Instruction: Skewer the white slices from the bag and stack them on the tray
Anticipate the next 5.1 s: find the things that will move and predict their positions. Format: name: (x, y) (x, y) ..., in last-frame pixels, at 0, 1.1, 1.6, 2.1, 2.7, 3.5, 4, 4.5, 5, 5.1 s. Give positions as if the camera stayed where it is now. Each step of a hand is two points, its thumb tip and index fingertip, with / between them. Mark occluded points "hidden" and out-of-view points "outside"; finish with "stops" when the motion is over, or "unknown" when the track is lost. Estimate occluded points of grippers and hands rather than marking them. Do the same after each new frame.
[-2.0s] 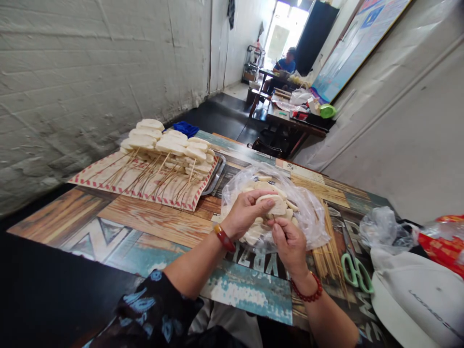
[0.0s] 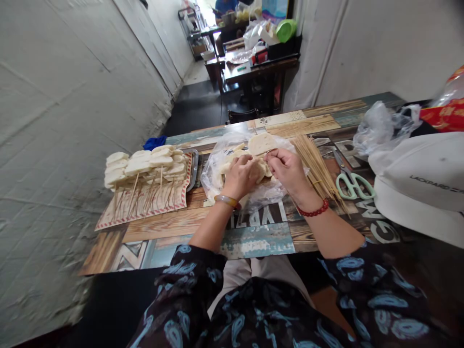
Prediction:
white slice (large oval): (262, 144) (237, 181) (238, 181) (237, 181) stops
bamboo skewer: (268, 158) (248, 189) (248, 189) (247, 188) (247, 187) stops
left hand: (255, 175)/(260, 162) (211, 160)/(213, 159) (214, 161)/(215, 160) (214, 160)/(216, 159) (216, 162)/(218, 160) (212, 162)/(218, 158) (211, 162)/(215, 158) (214, 163)/(219, 159) (218, 163)/(221, 159) (218, 163)/(221, 160)
right hand: (268, 159)/(265, 162) (246, 191)/(245, 196) (245, 190)/(246, 196) (244, 190)/(246, 196) (244, 189)/(245, 194) stops

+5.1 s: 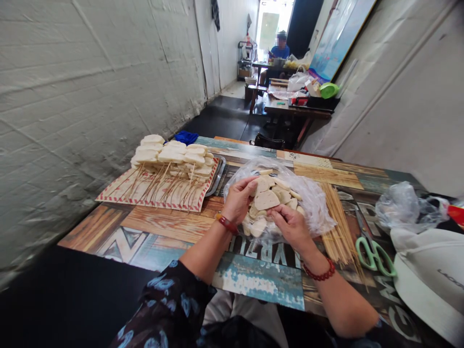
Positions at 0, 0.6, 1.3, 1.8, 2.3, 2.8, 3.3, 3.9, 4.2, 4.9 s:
white slice (large oval): (266, 200) (267, 199) (268, 200) (269, 200) (264, 200) (262, 198) (264, 199) (275, 195) (296, 184) (293, 184)
white slice (rounded): (262, 185) (262, 186) (261, 186) (263, 188) (258, 187) (257, 187) (260, 189) (268, 181) (291, 170) (290, 170)
bamboo skewer: (272, 212) (272, 211) (273, 210) (274, 210) (270, 212) (269, 211) (270, 212) (280, 207) (300, 197) (297, 197)
left hand: (260, 182)/(259, 179) (261, 183)/(260, 180) (258, 181)/(260, 179) (262, 184)/(266, 184) (258, 181)/(259, 181) (260, 178)/(261, 179) (263, 180)/(263, 184) (254, 172)/(259, 175) (264, 186)/(265, 181) (271, 202)/(270, 200)
right hand: (271, 212)/(267, 217) (272, 212)/(268, 216) (271, 212)/(267, 214) (271, 212)/(267, 214) (268, 213)/(266, 217) (267, 213)/(265, 218) (268, 212)/(267, 218) (279, 206)/(274, 210) (297, 196)/(292, 199) (295, 196)/(290, 198)

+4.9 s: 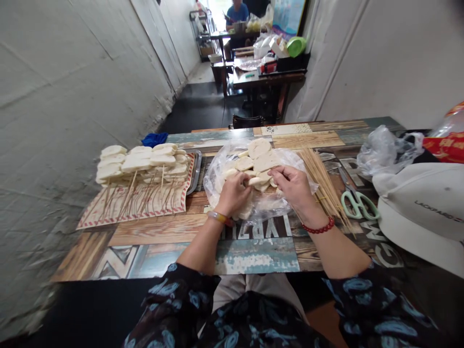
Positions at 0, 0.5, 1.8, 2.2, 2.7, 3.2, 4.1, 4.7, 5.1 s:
white slice (large oval): (266, 161) (263, 165) (265, 165) (264, 165) (261, 167) (248, 186) stops
white slice (rounded): (260, 148) (255, 151) (256, 151) (254, 152) (251, 155) (236, 176) (234, 180) stops
white slice (small): hidden (226, 167) (236, 169) (234, 176) (225, 165) (224, 165) (218, 170) stops
bamboo skewer: (273, 173) (269, 176) (271, 176) (272, 175) (269, 178) (258, 194) stops
left hand: (252, 185)/(251, 183) (227, 168)/(232, 163) (240, 176)/(240, 171) (233, 180)/(240, 169) (226, 164)/(231, 168) (221, 165)/(222, 158) (215, 163)/(217, 165) stops
right hand: (270, 173)/(267, 176) (269, 177)/(266, 179) (271, 175)/(268, 178) (269, 177)/(267, 181) (267, 179)/(265, 183) (256, 195)/(255, 198) (254, 198)/(254, 202) stops

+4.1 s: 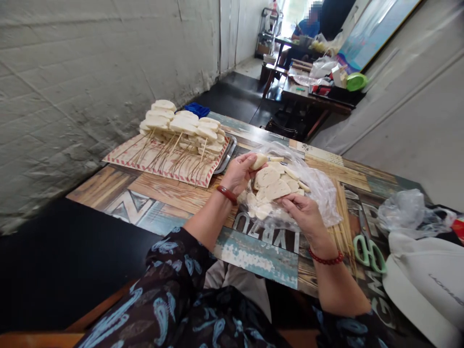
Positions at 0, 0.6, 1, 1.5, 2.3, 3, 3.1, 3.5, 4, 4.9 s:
white slice (large oval): (276, 190) (277, 191) (276, 190) (275, 190) (273, 190) (273, 190) (274, 190) (274, 190) (271, 189) (266, 187)
white slice (small): (259, 161) (259, 161) (260, 162) (262, 164) (264, 165) (265, 167) (266, 166) (266, 168) (263, 165) (258, 165)
bamboo skewer: (282, 200) (283, 200) (283, 200) (281, 201) (279, 199) (278, 200) (278, 200) (278, 200) (277, 199) (272, 201)
left hand: (261, 154)/(259, 156) (261, 155)/(259, 156) (262, 156)/(260, 156) (265, 159)/(262, 161) (268, 162)/(264, 164) (270, 165)/(268, 166) (270, 166)/(269, 166) (272, 167)/(270, 168) (267, 163)/(263, 160) (263, 160)/(265, 164)
right hand: (282, 202)/(278, 205) (282, 201)/(279, 206) (282, 201)/(278, 205) (280, 201)/(277, 206) (277, 200)/(274, 206) (275, 200)/(271, 203) (276, 200)/(271, 202) (275, 200)/(272, 205) (274, 199)/(273, 203) (272, 203)/(270, 206)

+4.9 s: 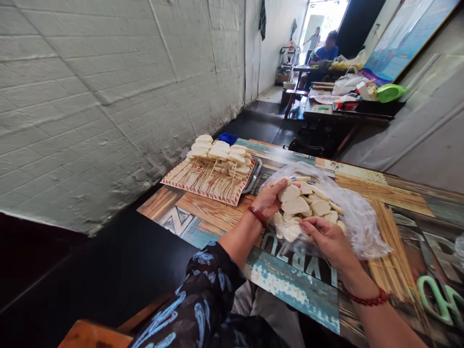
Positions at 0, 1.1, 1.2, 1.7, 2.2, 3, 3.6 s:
white slice (large oval): (294, 206) (303, 198) (301, 197) (299, 200) (295, 201) (296, 202) (291, 203)
white slice (rounded): (289, 193) (299, 185) (298, 185) (295, 187) (291, 188) (292, 189) (289, 189)
white slice (small): (285, 184) hidden hidden hidden (289, 175) stops
bamboo skewer: (302, 220) (308, 212) (307, 211) (306, 213) (302, 215) (304, 216) (299, 217)
left hand: (290, 179)/(293, 183) (300, 184)/(302, 183) (299, 184)/(300, 183) (303, 186)/(298, 185) (285, 173)/(293, 178) (290, 176)/(298, 180) (286, 175)/(292, 179)
right hand: (302, 223)/(300, 225) (303, 212)/(300, 218) (301, 214)/(298, 219) (299, 219)/(296, 223) (301, 219)/(297, 224) (299, 221)/(297, 225) (297, 220)/(295, 226)

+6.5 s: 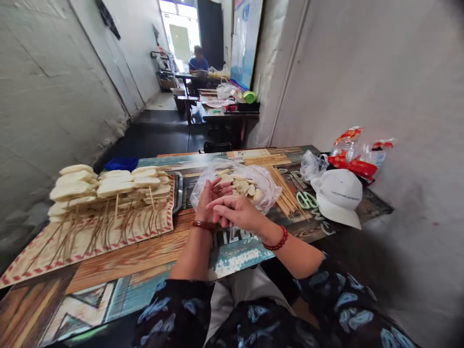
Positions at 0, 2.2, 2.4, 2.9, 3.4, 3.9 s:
bamboo skewer: hidden (283, 172) (273, 178) (234, 201) (241, 196) (261, 200)
left hand: (209, 178)/(222, 179) (213, 188)/(219, 191) (211, 186)/(217, 187) (222, 190)/(225, 190) (221, 187)/(222, 192) (210, 187)/(207, 182)
right hand: (207, 208)/(202, 210) (284, 180)/(286, 185) (281, 165)/(278, 163) (233, 203)/(232, 204) (241, 201)/(241, 202) (248, 186)/(243, 182)

